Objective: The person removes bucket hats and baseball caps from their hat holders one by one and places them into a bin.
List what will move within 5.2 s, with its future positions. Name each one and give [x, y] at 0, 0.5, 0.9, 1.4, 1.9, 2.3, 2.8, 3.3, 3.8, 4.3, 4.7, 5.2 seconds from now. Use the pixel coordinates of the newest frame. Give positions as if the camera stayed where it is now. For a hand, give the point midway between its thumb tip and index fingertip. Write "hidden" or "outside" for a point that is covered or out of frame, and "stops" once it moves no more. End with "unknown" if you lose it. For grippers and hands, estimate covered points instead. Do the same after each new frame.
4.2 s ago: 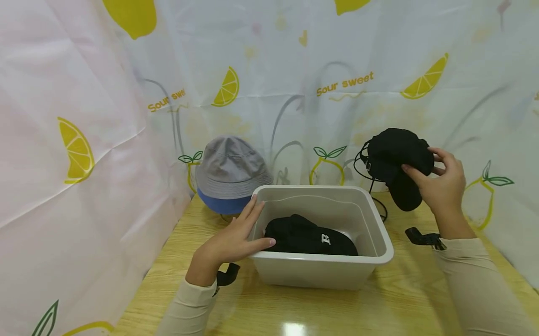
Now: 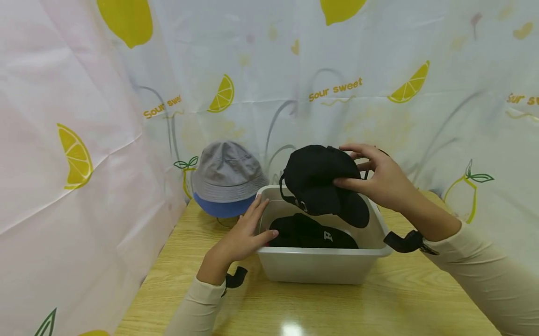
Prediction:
black baseball cap: [322, 179] [317, 193] [315, 203] [313, 215] [309, 220] [306, 223] [300, 226] [298, 228] [298, 231] [293, 233] stops
right hand: [332, 165] [322, 177] [317, 185] [314, 198] [306, 203] [300, 209] [297, 216] [294, 219] [294, 227] [289, 235] [286, 237] [284, 241]

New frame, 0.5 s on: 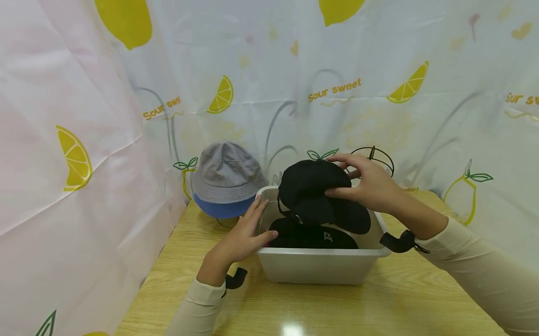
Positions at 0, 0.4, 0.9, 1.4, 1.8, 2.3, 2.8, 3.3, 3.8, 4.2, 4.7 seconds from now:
black baseball cap: [317, 193] [314, 204] [313, 215] [309, 220] [305, 224] [300, 226] [298, 229] [298, 232] [293, 234] stops
right hand: [322, 177] [316, 185] [313, 198] [306, 204] [300, 209] [297, 216] [293, 220] [293, 227] [288, 235] [286, 237] [284, 242]

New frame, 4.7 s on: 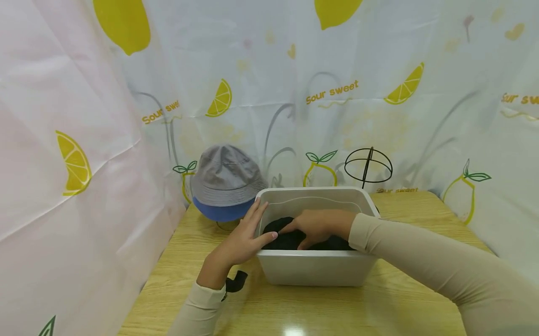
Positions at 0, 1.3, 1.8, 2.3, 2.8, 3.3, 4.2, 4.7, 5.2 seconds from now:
black baseball cap: [289, 237] [304, 234] stops
right hand: [283, 244] [293, 238] [309, 219] [348, 212] [348, 220] stops

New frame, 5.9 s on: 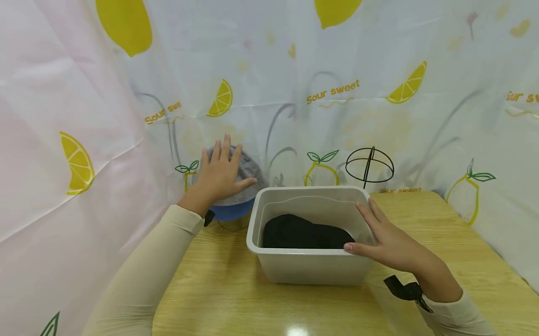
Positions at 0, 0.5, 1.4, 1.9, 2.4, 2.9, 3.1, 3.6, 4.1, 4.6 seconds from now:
gray bucket hat: [244, 174] [244, 174] [240, 182] [239, 184] [241, 181] [241, 170] [242, 166] [248, 157] [259, 153] [272, 154]
left hand: [243, 161] [240, 152] [239, 156] [238, 164] [232, 162] [230, 146] [229, 142] [236, 132] [247, 127] [257, 128]

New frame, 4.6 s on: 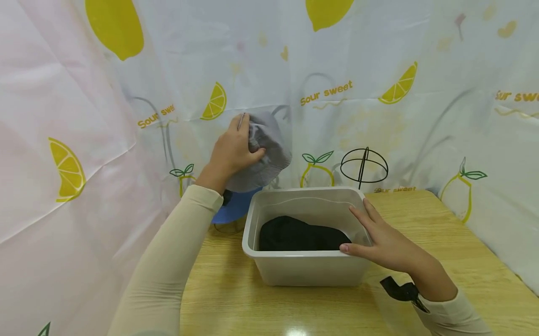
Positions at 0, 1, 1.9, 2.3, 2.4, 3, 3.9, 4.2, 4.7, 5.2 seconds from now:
gray bucket hat: [265, 156] [287, 168] [303, 188] [306, 194] [308, 195] [312, 203] [319, 217] [320, 221] [320, 225] [322, 229]
left hand: [251, 131] [277, 145] [297, 170] [301, 177] [301, 178] [308, 186] [315, 204] [315, 208] [318, 213] [320, 219]

